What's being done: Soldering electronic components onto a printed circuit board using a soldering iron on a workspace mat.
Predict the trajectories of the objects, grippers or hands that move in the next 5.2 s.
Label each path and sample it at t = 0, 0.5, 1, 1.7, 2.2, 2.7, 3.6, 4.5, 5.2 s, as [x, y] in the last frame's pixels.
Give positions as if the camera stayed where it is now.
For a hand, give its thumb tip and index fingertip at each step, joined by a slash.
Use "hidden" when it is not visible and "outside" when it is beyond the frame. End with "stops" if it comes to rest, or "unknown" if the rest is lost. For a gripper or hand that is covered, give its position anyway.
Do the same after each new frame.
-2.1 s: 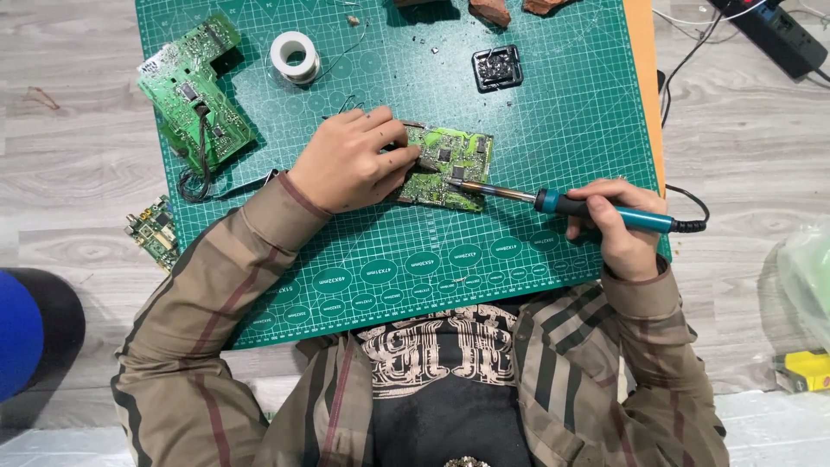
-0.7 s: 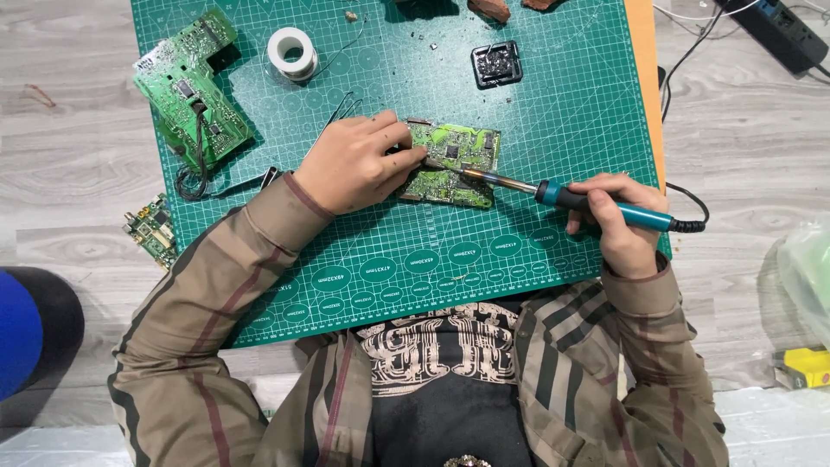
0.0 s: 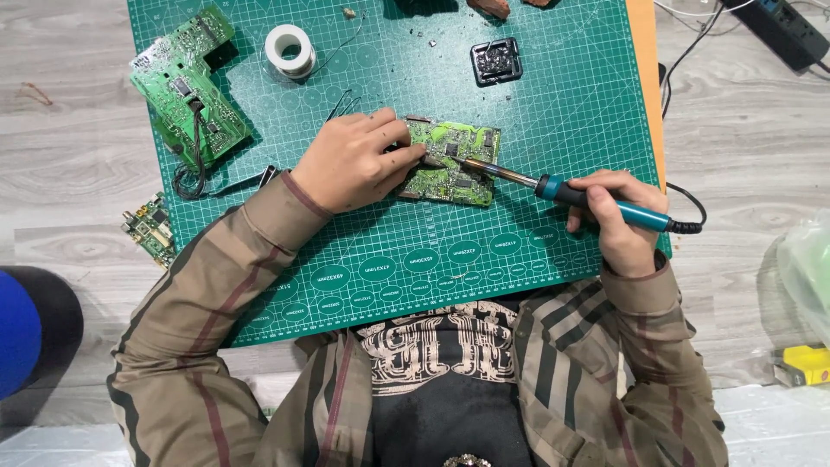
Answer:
teal-handled soldering iron: [569, 193] [570, 195] [589, 184] [578, 184] [580, 185] [585, 184] [559, 203] [549, 201] [553, 198]
dark pointed metal tweezers: [423, 158] [422, 157] [422, 160] [422, 159] [423, 158] [403, 118] [401, 158] [404, 157] [404, 152]
left hand: [418, 150]/[419, 149] [417, 148]/[419, 149] [409, 156]/[418, 148] [410, 154]/[416, 147] [411, 154]/[418, 149] [395, 115]/[396, 111] [395, 146]/[390, 142] stops
right hand: [595, 189]/[575, 189] [597, 188]/[578, 190] [618, 178]/[602, 177] [599, 182]/[588, 178] [601, 181]/[590, 179] [622, 186]/[589, 176] [559, 215]/[554, 202] [557, 214]/[551, 204] [556, 209]/[552, 196]

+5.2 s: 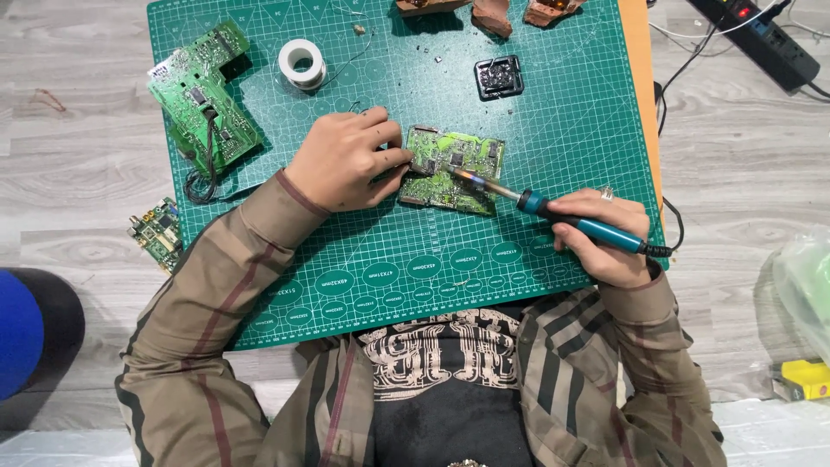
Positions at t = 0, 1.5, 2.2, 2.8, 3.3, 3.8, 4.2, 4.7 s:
right hand: [556, 222]/[552, 209] [561, 225]/[556, 215] [562, 227]/[557, 220] [564, 223]/[557, 213] [576, 217]/[567, 206] stops

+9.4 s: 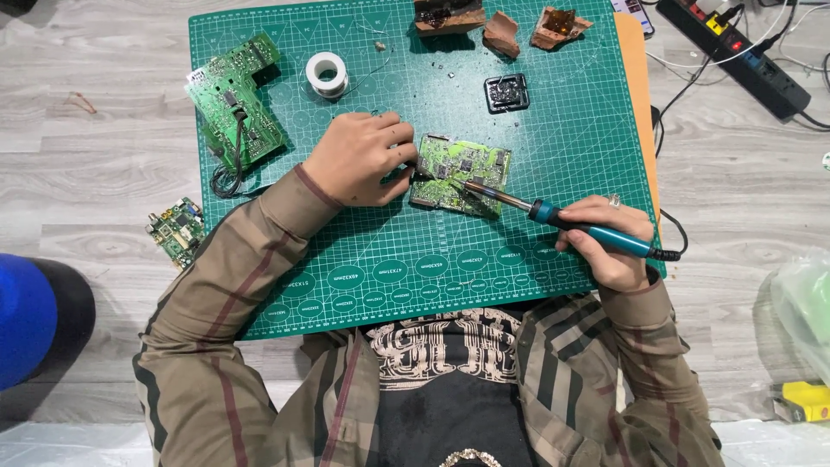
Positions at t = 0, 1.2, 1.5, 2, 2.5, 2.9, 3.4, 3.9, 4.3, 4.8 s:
teal-handled soldering iron: [562, 218] [600, 203] [599, 203] [589, 206] [569, 215] [568, 216] [568, 215] [564, 216] stops
small rectangular green circuit board: [460, 176] [463, 193] [456, 198] [445, 200] stops
dark pointed metal tweezers: [416, 170] [422, 150] [425, 145] [422, 159] [420, 157] [419, 158] stops
left hand: [412, 164]/[403, 159] [418, 173]/[433, 131] [416, 172]/[435, 133] [418, 159]/[426, 154] stops
right hand: [567, 229]/[558, 219] [617, 216]/[612, 199] [616, 217]/[613, 199] [606, 219]/[603, 203] [580, 231]/[578, 214] [582, 231]/[577, 214] [580, 229]/[578, 213] [578, 231]/[573, 215] stops

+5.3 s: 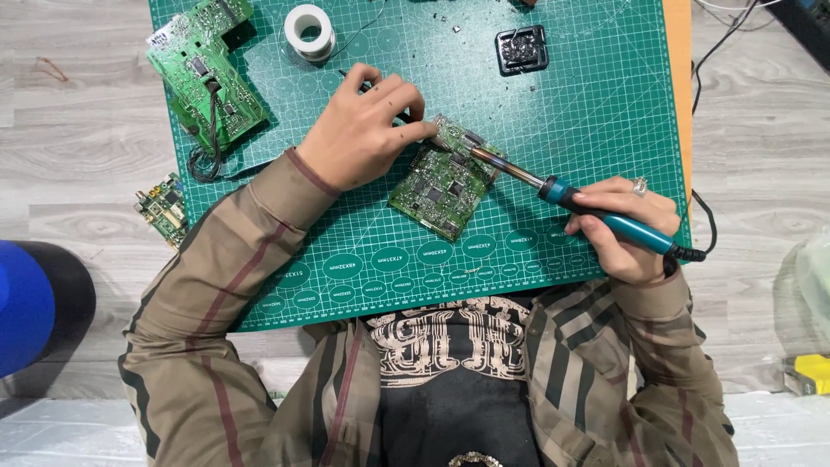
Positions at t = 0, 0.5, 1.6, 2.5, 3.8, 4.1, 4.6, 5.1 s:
left hand: [410, 120]/[428, 128] [420, 136]/[429, 133] [427, 143]/[419, 149] [438, 139]/[429, 144] stops

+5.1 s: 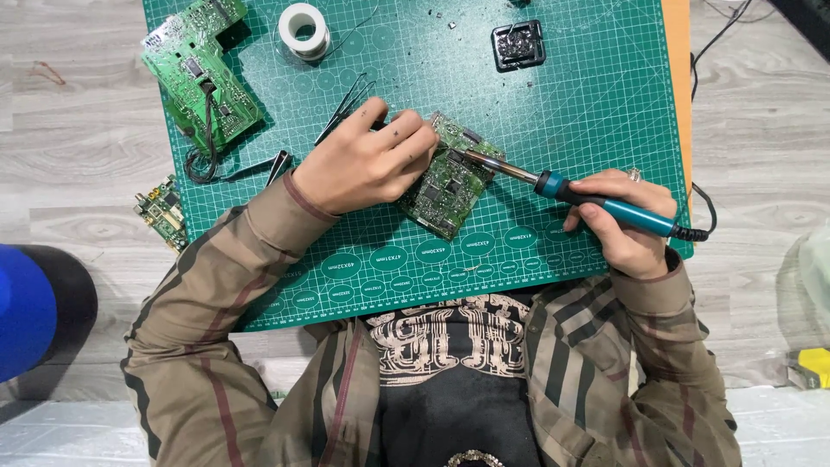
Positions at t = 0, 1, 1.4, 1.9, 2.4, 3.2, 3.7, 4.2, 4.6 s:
teal-handled soldering iron: [567, 191] [566, 191] [563, 191] [564, 190] [565, 191] [602, 167] [608, 169] [603, 176] [604, 179]
dark pointed metal tweezers: [407, 134] [409, 133] [408, 133] [408, 133] [408, 132] [420, 135] [424, 128] [435, 133] [435, 128]
left hand: [432, 132]/[422, 140] [433, 131]/[421, 139] [433, 131]/[420, 139] [432, 127]/[419, 137] [431, 127]/[419, 134] [423, 128]/[433, 126] [417, 125]/[439, 116] [423, 133]/[445, 120] [418, 123]/[441, 116]
right hand: [578, 203]/[572, 192] [580, 201]/[573, 192] [576, 201]/[569, 191] [576, 202]/[569, 192] [575, 202]/[571, 191] [639, 170]/[620, 153] [645, 184]/[630, 160] [642, 194]/[629, 173] [642, 196]/[627, 175]

